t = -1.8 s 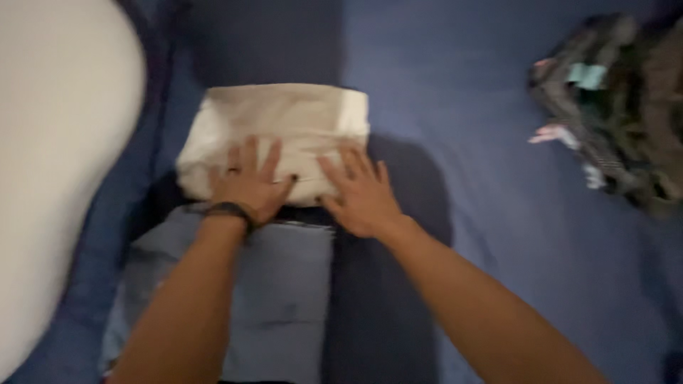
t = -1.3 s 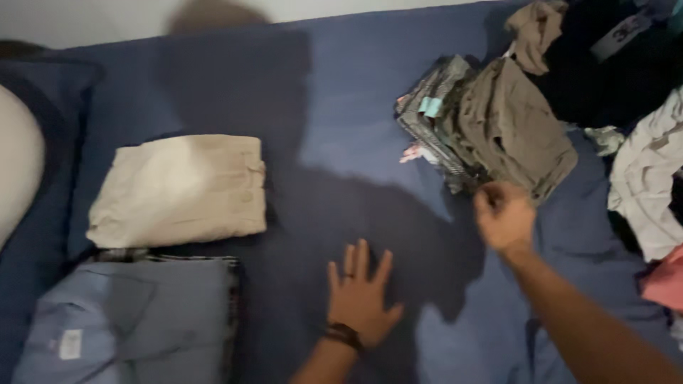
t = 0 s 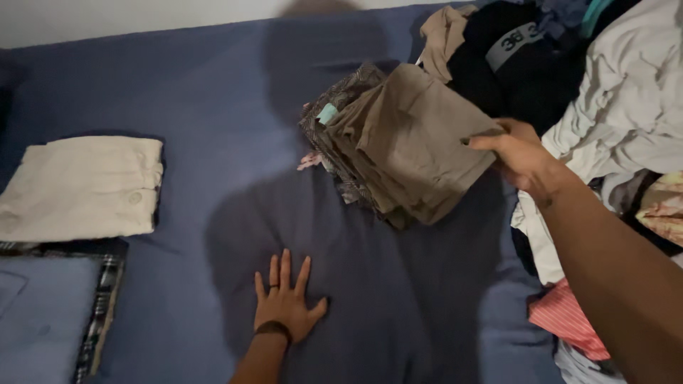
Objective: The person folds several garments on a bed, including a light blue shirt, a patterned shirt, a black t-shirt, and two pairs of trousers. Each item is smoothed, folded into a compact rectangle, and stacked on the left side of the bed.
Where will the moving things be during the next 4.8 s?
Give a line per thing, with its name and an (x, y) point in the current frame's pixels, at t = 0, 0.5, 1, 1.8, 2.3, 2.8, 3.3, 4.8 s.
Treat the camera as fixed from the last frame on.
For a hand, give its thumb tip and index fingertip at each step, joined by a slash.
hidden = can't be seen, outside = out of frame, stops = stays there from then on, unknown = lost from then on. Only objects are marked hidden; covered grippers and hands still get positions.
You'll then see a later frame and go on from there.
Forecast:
brown cargo trousers: (422, 141) (301, 270) outside outside outside outside (344, 366) outside
left hand: (325, 303)/(306, 259) (295, 329)/(287, 297) outside outside outside outside outside outside
right hand: (467, 145)/(480, 124) outside outside/(351, 365) outside outside/(305, 371) outside/(337, 371) (439, 378)/(451, 364) (413, 381)/(428, 370)

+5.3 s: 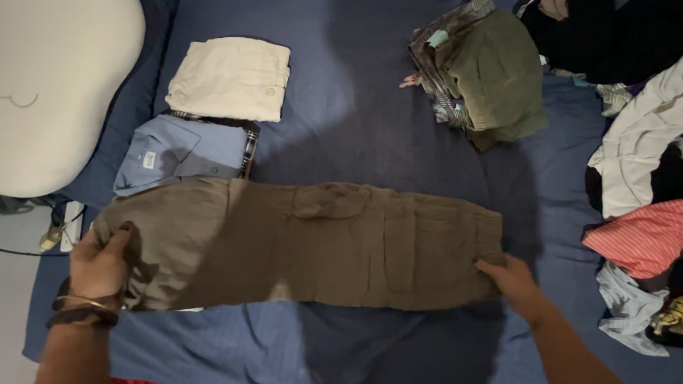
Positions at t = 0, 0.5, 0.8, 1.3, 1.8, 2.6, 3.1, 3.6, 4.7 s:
brown cargo trousers: (299, 245) (326, 253) (349, 257) (463, 248) (457, 251) (461, 257) (465, 257) (463, 255) (356, 252)
left hand: (126, 232)/(128, 219) (147, 232)/(155, 221) (197, 232)/(199, 217) (568, 314)/(555, 261) (358, 236)/(356, 229) (376, 205)/(382, 184) (371, 202)/(376, 190) (365, 196)/(365, 186) (171, 247)/(173, 230)
right hand: (481, 261)/(484, 257) (534, 278)/(542, 270) (529, 273)/(528, 267) (552, 248)/(530, 244) (552, 257)/(544, 234) (551, 246)/(552, 239) (558, 242)/(550, 246) (563, 237)/(563, 238) (540, 233)/(535, 195)

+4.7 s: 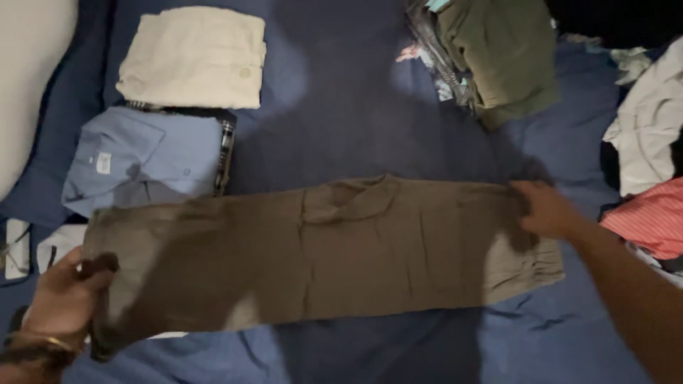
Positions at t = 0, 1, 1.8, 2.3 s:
brown cargo trousers: (326, 256) (380, 269) (404, 269) (401, 269)
left hand: (113, 274)/(113, 254) (107, 349)/(119, 321) (227, 290)/(225, 278) (222, 290)/(222, 283)
right hand: (513, 217)/(507, 177) (583, 188)/(580, 181) (409, 217)/(401, 208) (423, 185)/(423, 181)

